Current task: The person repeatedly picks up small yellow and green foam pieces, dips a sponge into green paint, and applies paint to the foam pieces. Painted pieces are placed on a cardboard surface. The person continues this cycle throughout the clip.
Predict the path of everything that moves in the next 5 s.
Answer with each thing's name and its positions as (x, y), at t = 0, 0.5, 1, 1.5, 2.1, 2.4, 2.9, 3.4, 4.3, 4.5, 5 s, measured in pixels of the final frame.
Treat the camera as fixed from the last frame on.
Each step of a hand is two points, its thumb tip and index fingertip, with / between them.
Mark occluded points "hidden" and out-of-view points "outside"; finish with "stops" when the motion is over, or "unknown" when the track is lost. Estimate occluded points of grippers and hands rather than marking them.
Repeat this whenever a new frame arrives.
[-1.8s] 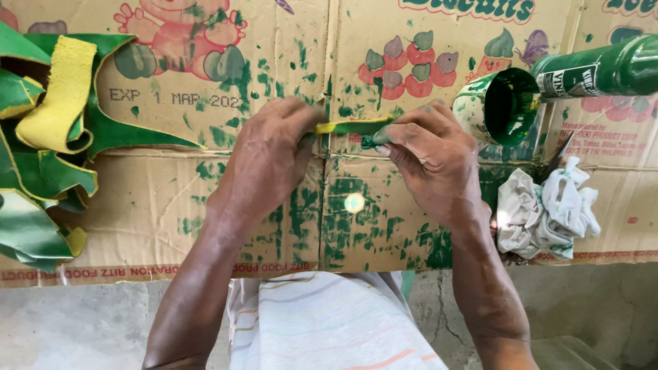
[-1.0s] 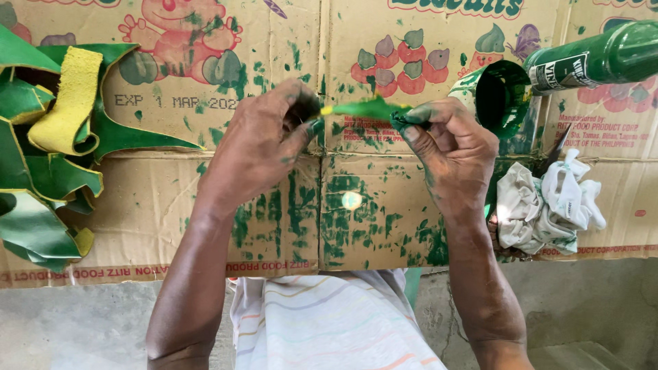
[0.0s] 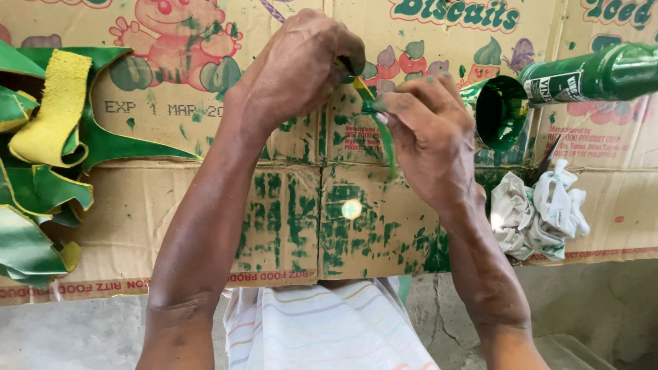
small paint-soaked green sponge: (371, 106) (363, 93) (351, 76) (335, 68) (375, 143) (394, 140) (339, 98) (379, 113) (340, 78) (344, 144) (359, 218)
tapered green and yellow foam piece: (368, 101) (361, 104) (350, 101) (352, 104) (357, 107) (360, 111) (349, 117) (348, 117) (348, 120) (345, 114) (350, 112)
left hand: (340, 68)/(353, 66) (323, 38)/(341, 45) (319, 44)/(334, 38) (322, 35)/(335, 31) (322, 35)/(334, 31) (321, 36)/(333, 32) (322, 34)/(331, 30) (324, 35)/(332, 31) (325, 36)/(332, 31) (327, 40)/(340, 30) (314, 47)/(344, 41)
right hand: (381, 110)/(382, 101) (373, 99)/(372, 84) (369, 69)/(358, 68) (341, 69)/(334, 60) (389, 144)/(375, 138) (411, 139)/(404, 137) (349, 96)/(340, 96) (390, 114)/(381, 110) (344, 85)/(338, 77) (360, 150)/(347, 142) (371, 226)/(367, 216)

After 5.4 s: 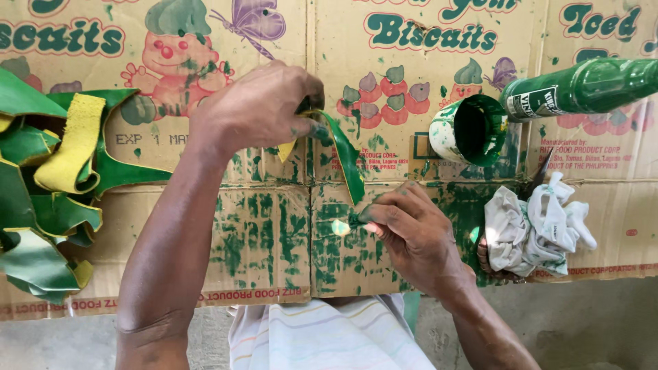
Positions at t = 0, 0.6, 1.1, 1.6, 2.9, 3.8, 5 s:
small paint-soaked green sponge: (357, 219) (373, 205) (435, 160) (455, 143) (319, 206) (157, 304) (164, 282)
tapered green and yellow foam piece: (340, 144) (369, 98) outside outside hidden hidden outside
pile of green and yellow foam scraps: (33, 195) (33, 195) (33, 195) (33, 195) (33, 195) (33, 195) (17, 197)
left hand: (304, 125)/(313, 103) (345, 79)/(361, 70) outside outside (297, 122)/(304, 85) outside (55, 124)/(7, 90)
right hand: (370, 224)/(370, 215) (382, 210)/(390, 198) (437, 165)/(458, 149) (456, 148)/(478, 134) (325, 220)/(336, 207) (168, 312)/(167, 295) (174, 292)/(171, 274)

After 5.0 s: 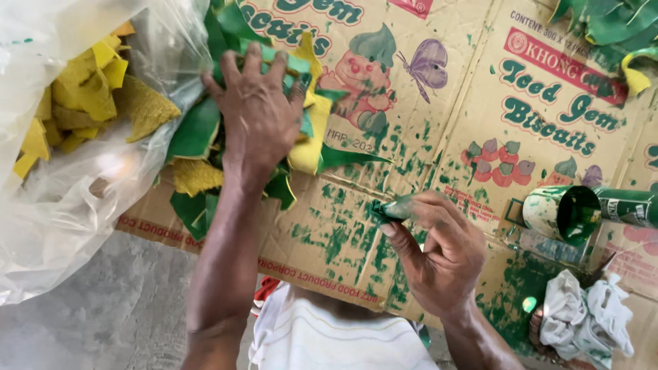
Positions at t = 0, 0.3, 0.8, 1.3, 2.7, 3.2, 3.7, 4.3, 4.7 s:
small paint-soaked green sponge: (381, 212) (395, 209) (429, 221) (457, 243) (509, 194) (481, 174) (488, 175) (499, 185) (499, 183)
long green foam strip with yellow back: (311, 136) (311, 136) (311, 136) hidden (462, 184) (455, 193) (449, 206) (472, 202) (467, 201)
pile of green and yellow foam scraps: (231, 118) (232, 124) (245, 123) (242, 117) stops
left hand: (300, 80)/(280, 46) (328, 102)/(308, 57) (350, 110)/(336, 82) (379, 118)/(380, 100) (446, 217)/(460, 180) (433, 251)/(455, 230) (432, 232)/(445, 203) (448, 226)/(471, 204) (439, 236)/(474, 217)
right hand: (383, 223)/(396, 206) (397, 223)/(410, 207) (429, 234)/(442, 220) (458, 255)/(473, 241) (512, 202)/(522, 195) (482, 183)/(489, 170) (486, 184)/(492, 174) (500, 192)/(507, 184) (502, 189)/(510, 183)

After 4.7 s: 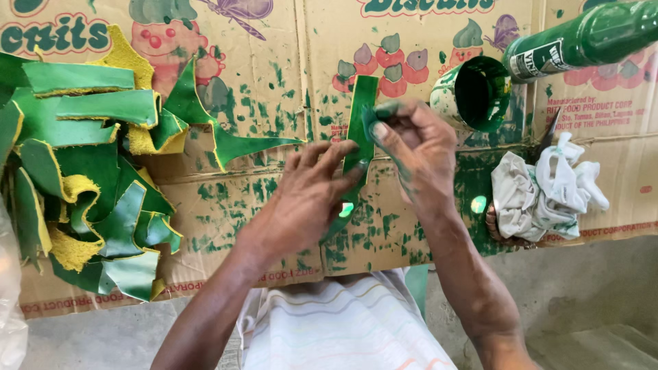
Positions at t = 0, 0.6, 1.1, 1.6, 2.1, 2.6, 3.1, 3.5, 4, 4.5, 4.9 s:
small paint-soaked green sponge: (371, 120) (372, 133) (371, 116) (365, 106) (472, 92) (485, 84) (496, 78) (377, 136) (356, 71) (342, 93) (345, 57)
long green foam strip with yellow back: (359, 149) (356, 139) (357, 133) (357, 146) (356, 146) (353, 146) (355, 145) (356, 142) (360, 142) (355, 131) (358, 135)
left hand: (336, 206)/(364, 170) (347, 197)/(359, 158) (355, 198)/(366, 147) (332, 194)/(356, 154) (332, 192)/(359, 147) (329, 192)/(359, 146) (329, 195)/(357, 148) (332, 205)/(356, 157) (336, 204)/(355, 160) stops
right hand: (377, 126)/(384, 113) (378, 141)/(381, 126) (376, 124)/(379, 112) (369, 117)/(372, 104) (470, 100)/(480, 92) (479, 86)/(472, 88) (508, 90)/(513, 80) (384, 147)/(388, 133) (361, 73)/(360, 62) (350, 100)/(344, 93) (357, 58)/(351, 51)

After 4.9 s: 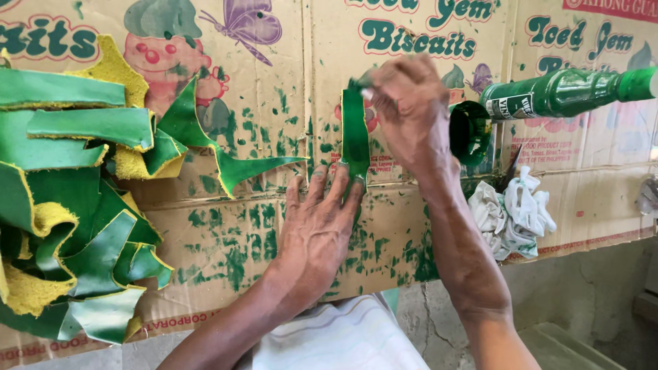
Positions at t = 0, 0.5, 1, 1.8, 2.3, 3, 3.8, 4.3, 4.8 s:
small paint-soaked green sponge: (358, 85) (351, 155) (361, 191) (359, 210) (372, 178) (378, 257) (340, 267) (397, 293) (397, 273)
long green foam strip with yellow back: (356, 156) (359, 173) (376, 181) (370, 183) (370, 179) (371, 184) (375, 184) (380, 158) (389, 158)
left hand: (340, 222)/(356, 180) (333, 231)/(348, 189) (343, 233)/(362, 158) (343, 235)/(358, 170) (345, 238)/(357, 162) (326, 231)/(355, 167) (327, 224)/(358, 163) (320, 217)/(360, 164) (373, 198)/(358, 166)
right hand: (369, 87)/(365, 80) (365, 159)/(358, 150) (373, 201)/(368, 188) (371, 216)/(368, 205) (378, 185)/(377, 174) (377, 263)/(381, 257) (357, 278)/(346, 265) (406, 298)/(411, 288) (404, 280)/(411, 270)

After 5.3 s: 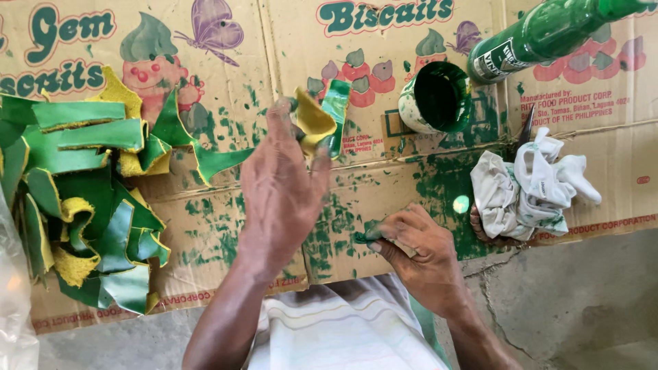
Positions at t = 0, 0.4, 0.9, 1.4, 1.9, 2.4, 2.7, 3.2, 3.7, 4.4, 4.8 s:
small paint-soaked green sponge: (363, 237) (362, 227) (366, 214) (371, 209) (400, 214) (377, 233) (336, 248) (299, 266) (358, 245) (357, 203) (334, 191)
long green foam strip with yellow back: (323, 118) (386, 54) outside outside outside hidden hidden hidden hidden hidden hidden
pointed green foam piece with narrow neck: (197, 149) (197, 149) (197, 149) (197, 149) (197, 149) (197, 149) (197, 149) (197, 149) (298, 216) (317, 212) (314, 207)
left hand: (325, 149)/(290, 104) (339, 90)/(341, 36) outside outside outside (392, 105)/(406, 34) (311, 196)/(307, 150) (216, 206)/(179, 184) (293, 236)/(300, 214) (307, 225)/(313, 206) (307, 229)/(310, 210)
right hand: (371, 247)/(373, 237) (373, 235)/(375, 224) (372, 223)/(378, 211) (376, 217)/(383, 205) (405, 224)/(413, 210) (383, 242)/(393, 227) (345, 256)/(356, 242) (307, 277)/(309, 263) (364, 252)/(375, 237) (367, 210)/(366, 199) (346, 191)/(337, 187)

